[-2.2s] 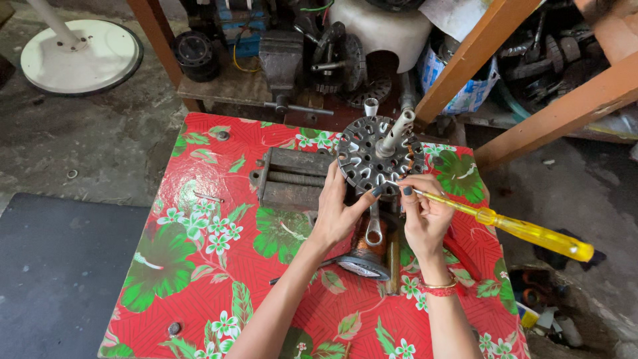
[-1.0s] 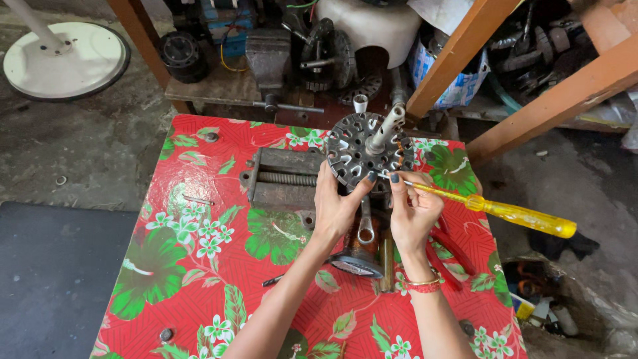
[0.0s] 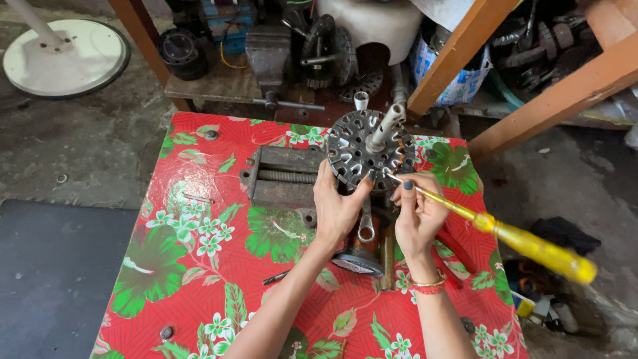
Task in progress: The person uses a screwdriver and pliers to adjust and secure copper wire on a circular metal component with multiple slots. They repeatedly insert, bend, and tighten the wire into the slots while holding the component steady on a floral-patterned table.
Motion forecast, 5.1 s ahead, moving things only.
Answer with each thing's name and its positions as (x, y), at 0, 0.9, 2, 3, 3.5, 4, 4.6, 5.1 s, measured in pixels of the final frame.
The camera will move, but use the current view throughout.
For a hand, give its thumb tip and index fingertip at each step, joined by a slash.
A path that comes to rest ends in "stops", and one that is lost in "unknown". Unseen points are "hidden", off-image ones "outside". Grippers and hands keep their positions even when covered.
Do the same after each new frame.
yellow-handled screwdriver: (493, 226) (487, 210) (451, 255) (467, 256) (442, 257) (435, 258) (432, 151) hidden
right hand: (406, 183)/(401, 179) (409, 178)/(404, 176) (399, 185)/(397, 180) (416, 185)/(404, 188) (397, 187)/(389, 190) (390, 185)/(388, 186) (426, 182)/(431, 200) (430, 178)/(437, 180)

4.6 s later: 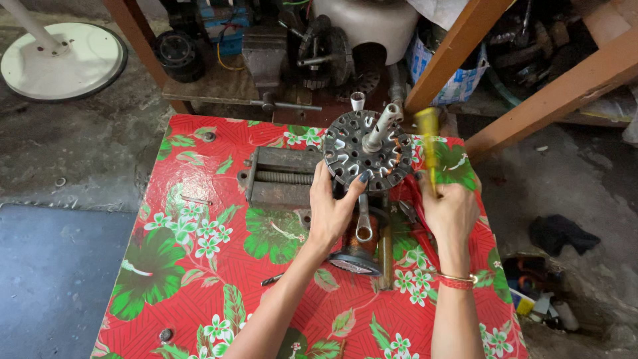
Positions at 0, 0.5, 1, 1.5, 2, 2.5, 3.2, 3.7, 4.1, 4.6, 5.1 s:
thin copper wire: (396, 158) (396, 158) (393, 179) (384, 188) (392, 184) (399, 179) (395, 184) (395, 185) (394, 184) (397, 180) (394, 166)
right hand: (424, 181)/(429, 199) (428, 177)/(435, 179) (391, 192)/(389, 199) (382, 196)/(384, 196) (393, 194)/(391, 196) (406, 189)/(405, 188) (397, 196)/(395, 191) (400, 193)/(399, 191) (397, 192)/(402, 189) (401, 185)/(404, 184) (398, 172)/(400, 169)

